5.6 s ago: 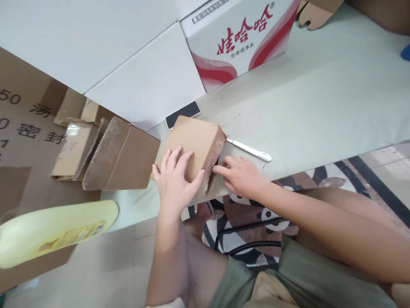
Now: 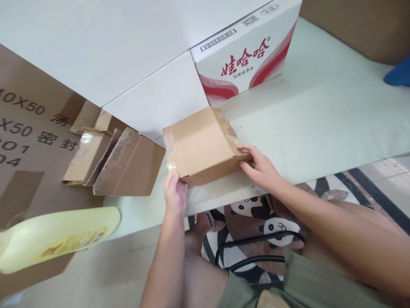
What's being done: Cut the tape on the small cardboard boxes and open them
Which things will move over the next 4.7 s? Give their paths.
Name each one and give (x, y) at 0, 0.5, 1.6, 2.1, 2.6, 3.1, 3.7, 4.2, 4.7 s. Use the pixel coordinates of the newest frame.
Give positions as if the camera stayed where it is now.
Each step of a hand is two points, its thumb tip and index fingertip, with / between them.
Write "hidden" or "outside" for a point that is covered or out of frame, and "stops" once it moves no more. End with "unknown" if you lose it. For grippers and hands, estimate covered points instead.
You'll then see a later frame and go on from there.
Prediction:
left hand: (177, 172)/(180, 166) (178, 172)/(180, 166) (183, 172)/(184, 166) (183, 172)/(184, 166) (183, 172)/(186, 167) (188, 172)/(190, 169) (188, 174)/(192, 169) (188, 174)/(191, 169) (190, 174)/(194, 170)
right hand: (241, 162)/(236, 151) (241, 161)/(234, 150) (243, 162)/(235, 151) (244, 162)/(235, 151) (243, 161)/(236, 151) (247, 156)/(237, 145) (251, 153)/(246, 144) (251, 169)/(253, 171) (241, 243)/(247, 246)

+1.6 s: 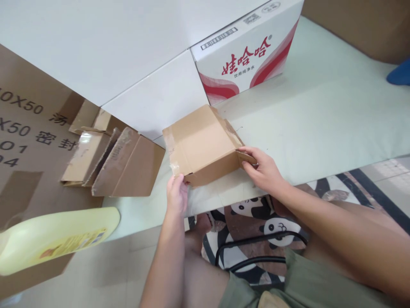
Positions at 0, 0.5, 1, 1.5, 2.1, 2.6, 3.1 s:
left hand: (183, 172)/(185, 167) (183, 172)/(185, 166) (183, 172)/(186, 167) (188, 173)/(190, 169) (189, 175)/(192, 169) (188, 174)/(191, 169) (190, 174)/(195, 170)
right hand: (244, 162)/(236, 151) (245, 162)/(236, 151) (244, 161)/(237, 151) (248, 156)/(238, 145) (252, 153)/(247, 144) (252, 170)/(255, 172) (242, 244)/(248, 247)

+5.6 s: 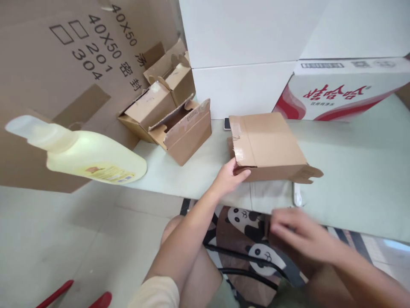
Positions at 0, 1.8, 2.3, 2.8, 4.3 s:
small brown cardboard box: (268, 148) (248, 169) (249, 175) (249, 180) outside
left hand: (252, 171)/(250, 160) (215, 146)/(218, 150) unknown
right hand: (270, 224)/(283, 239) (323, 179)/(316, 176) unknown

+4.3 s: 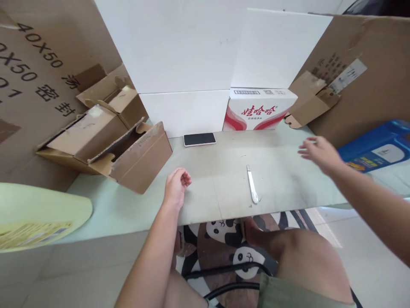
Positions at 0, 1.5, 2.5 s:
small brown cardboard box: (138, 157) (226, 180) (233, 185)
left hand: (186, 170)/(186, 175) (198, 193)/(208, 184) (235, 211)/(233, 180)
right hand: (299, 138)/(300, 141) (264, 185)/(259, 188) (264, 179)/(261, 174)

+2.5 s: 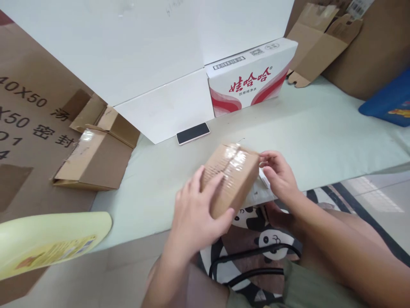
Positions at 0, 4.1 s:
small brown cardboard box: (229, 177) (209, 176)
silver utility knife: (263, 178) (251, 168)
left hand: (229, 209)/(221, 175) (189, 181)/(197, 180)
right hand: (260, 165)/(257, 159) (257, 172)/(246, 165)

